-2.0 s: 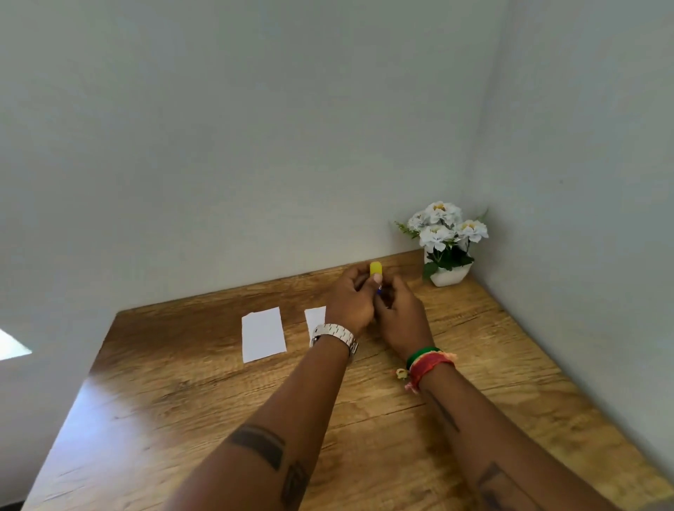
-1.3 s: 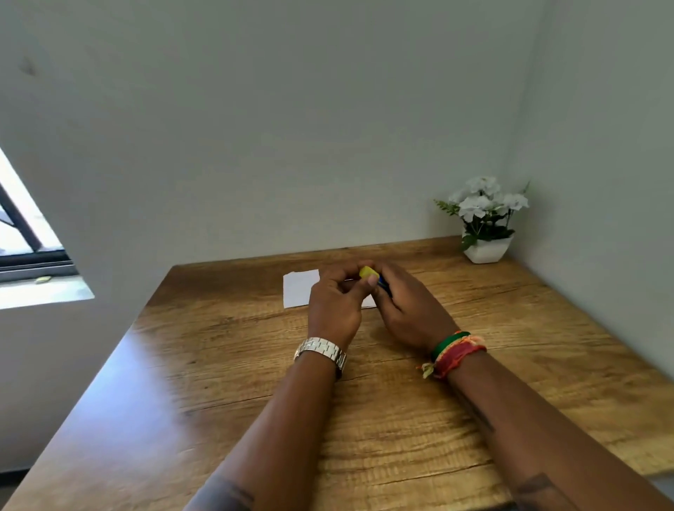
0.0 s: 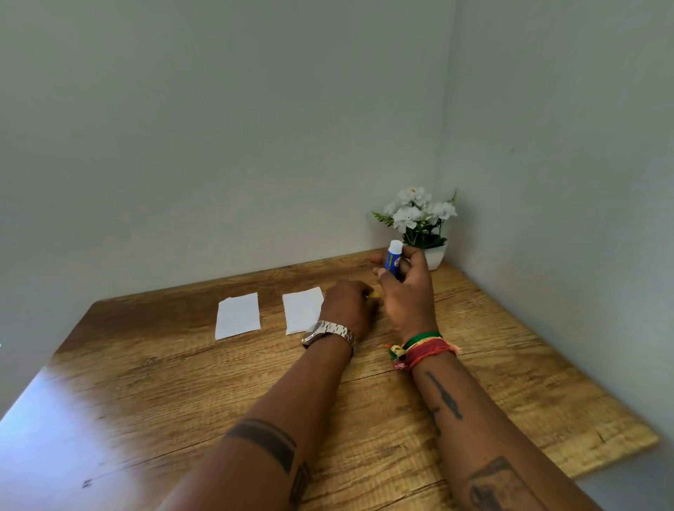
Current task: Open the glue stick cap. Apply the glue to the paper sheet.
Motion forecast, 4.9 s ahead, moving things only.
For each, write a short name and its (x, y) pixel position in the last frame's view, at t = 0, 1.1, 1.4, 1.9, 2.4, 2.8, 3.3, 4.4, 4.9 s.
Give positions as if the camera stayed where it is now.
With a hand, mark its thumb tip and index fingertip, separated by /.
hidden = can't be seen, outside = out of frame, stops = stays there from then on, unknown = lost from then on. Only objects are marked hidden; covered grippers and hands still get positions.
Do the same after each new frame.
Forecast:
blue glue stick: (393, 259) (277, 297) (277, 299) (271, 298) (274, 299) (276, 301) (275, 301) (272, 302) (287, 291)
left hand: (377, 297)/(372, 292) (285, 295)/(273, 282) (285, 298)/(274, 283) (275, 292)/(268, 281) (277, 295)/(270, 281) (280, 299)/(271, 283) (279, 297)/(272, 284) (276, 298)/(271, 289) (229, 312)/(227, 302)
right hand: (379, 270)/(389, 250) (273, 325)/(285, 314) (278, 325)/(275, 316) (281, 321)/(276, 311) (284, 322)/(281, 313) (278, 329)/(287, 315) (273, 327)/(281, 310) (275, 324)/(282, 290) (286, 306)/(291, 289)

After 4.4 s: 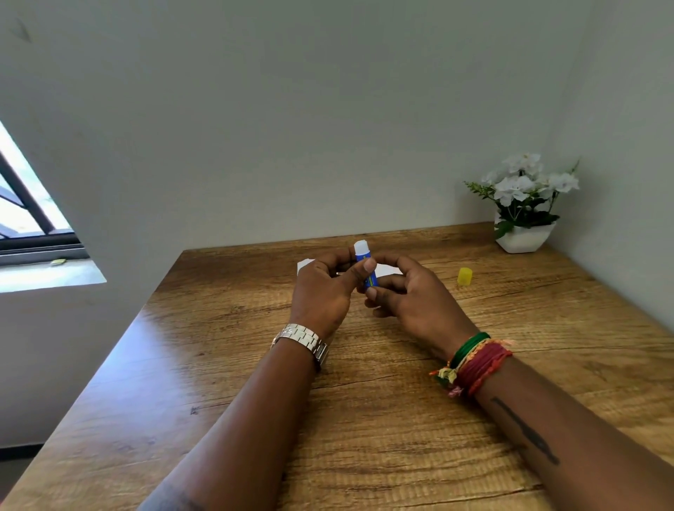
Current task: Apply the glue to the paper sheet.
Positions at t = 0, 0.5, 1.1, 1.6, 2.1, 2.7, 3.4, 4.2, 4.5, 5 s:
blue glue stick: (366, 264) (382, 254) (377, 276) (374, 287) (373, 288) (373, 296) (374, 314) (385, 290) stops
white paper sheet: (304, 267) (321, 276) (339, 319) (339, 333) (341, 332) (341, 333) (340, 333) (339, 331) (348, 336) (358, 333)
left hand: (371, 260)/(364, 252) (314, 272)/(310, 262) (335, 318)/(334, 309) (338, 329)/(344, 300) (337, 329)/(343, 298) (337, 328)/(343, 298) (337, 328)/(342, 299) (342, 328)/(332, 307) (338, 319)/(340, 309) (350, 323)/(359, 311)
right hand: (367, 288)/(373, 254) (379, 270)/(384, 254) (379, 280)/(370, 270) (375, 288)/(369, 288) (370, 288)/(369, 285) (372, 298)/(368, 294) (375, 312)/(363, 312) (388, 288)/(378, 289) (391, 285)/(379, 287) (388, 289)/(382, 286)

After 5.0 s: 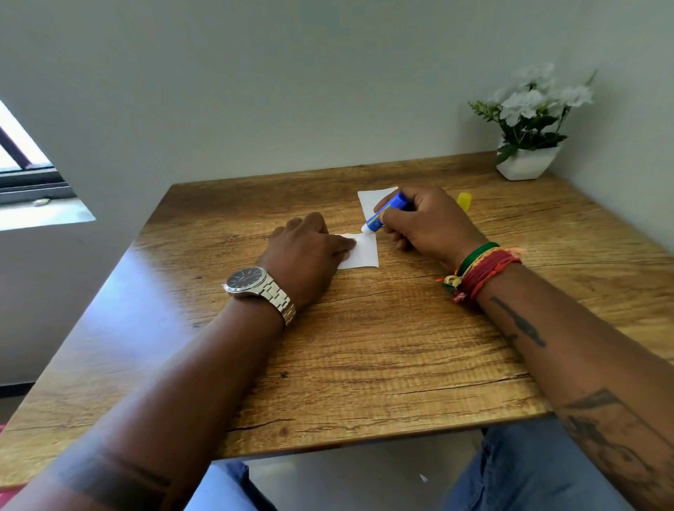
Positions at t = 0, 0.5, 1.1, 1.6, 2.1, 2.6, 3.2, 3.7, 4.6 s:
blue glue stick: (384, 214) (381, 216) (381, 228) (383, 229) (391, 212) (371, 209) (364, 217) (369, 232) (380, 230)
left hand: (346, 245)/(355, 235) (346, 245)/(357, 232) (346, 247)/(356, 232) (346, 246)/(355, 233) (352, 246)/(332, 244) (352, 245)/(351, 242) stops
right hand: (385, 211)/(379, 210) (384, 218)/(373, 213) (372, 236)/(371, 231) (378, 229)/(372, 231) (393, 209)/(384, 212) (369, 211)/(367, 208) (362, 220)/(363, 218) (365, 237)/(371, 234) (376, 231)/(374, 232)

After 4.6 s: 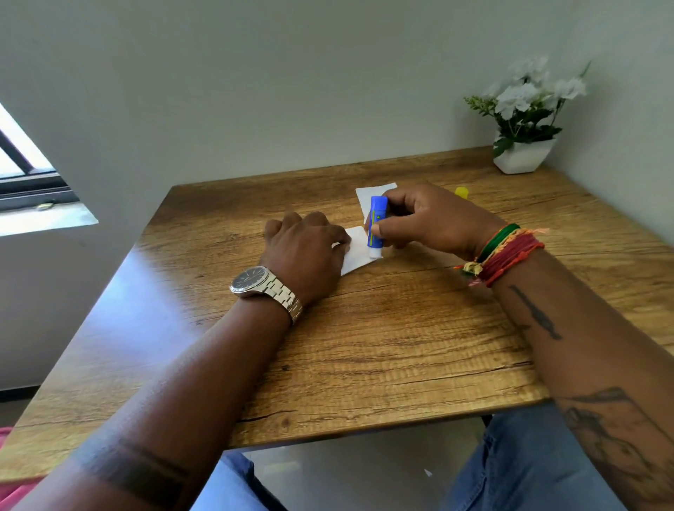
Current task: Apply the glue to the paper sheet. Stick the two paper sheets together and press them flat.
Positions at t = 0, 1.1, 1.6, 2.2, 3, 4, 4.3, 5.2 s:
blue glue stick: (377, 225) (378, 206) (377, 215) (381, 227) (402, 188) (497, 150) (511, 160) (503, 176)
white paper sheet: (356, 250) (365, 246) stops
left hand: (344, 241)/(348, 235) (339, 247)/(365, 225) (337, 249)/(364, 226) (337, 247)/(364, 225) (335, 236)/(352, 232) (444, 183)/(446, 180) (470, 185)/(461, 169) (471, 182)/(465, 177)
right hand: (373, 227)/(372, 228) (375, 209)/(375, 199) (370, 222)/(373, 216) (376, 234)/(380, 232) (401, 189)/(402, 180) (507, 153)/(499, 151) (517, 165)/(504, 164) (495, 191)/(502, 180)

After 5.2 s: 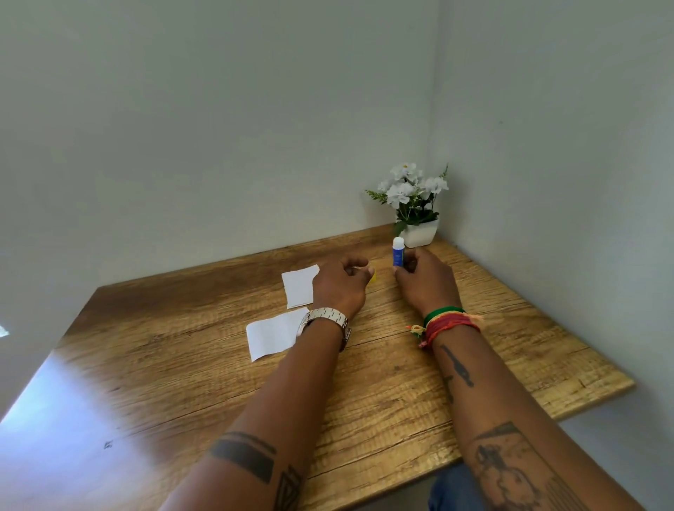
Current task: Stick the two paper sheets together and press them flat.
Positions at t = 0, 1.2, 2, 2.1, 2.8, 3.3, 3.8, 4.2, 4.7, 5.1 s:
white paper sheet: (301, 286) (306, 284) (295, 278) (293, 280) (287, 324) stops
left hand: (371, 264)/(367, 260) (294, 289)/(298, 295) (255, 242)/(252, 255) (268, 253)/(264, 270) (249, 319)/(245, 340) (249, 325)/(242, 342) (254, 322)/(243, 340) (250, 323)/(239, 313) (252, 325)/(258, 325) (255, 324)/(259, 321)
right hand: (394, 268)/(400, 257) (314, 277)/(323, 282) (304, 265)/(305, 264) (297, 267)/(297, 268) (299, 300)/(300, 300) (298, 303)/(297, 301) (300, 302)/(298, 301) (303, 303)/(300, 302) (262, 350)/(271, 313) (284, 343)/(302, 304)

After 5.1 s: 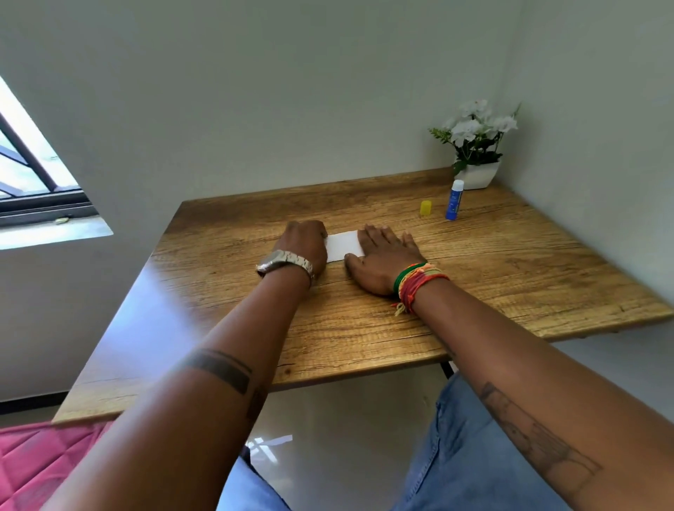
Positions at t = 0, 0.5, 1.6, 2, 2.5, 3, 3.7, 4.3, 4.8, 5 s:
white paper sheet: (344, 245) (342, 246) (342, 245) (346, 244) (351, 245) (340, 247) (352, 240) (357, 232) (355, 223) (347, 217)
left hand: (322, 238)/(324, 236) (336, 243)/(316, 245) (335, 250)/(334, 234) (334, 250)/(333, 237) (336, 250)/(335, 239) (338, 243)/(318, 234) (348, 212)/(338, 216) (344, 213)/(338, 220) (340, 211)/(339, 219) (332, 206)/(331, 219)
right hand: (348, 253)/(362, 226) (347, 253)/(360, 226) (352, 250)/(361, 227) (348, 244)/(376, 217) (374, 234)/(383, 205) (349, 247)/(346, 223) (354, 221)/(358, 226) (353, 207)/(359, 213) (360, 199)/(365, 202) (354, 205)/(360, 211)

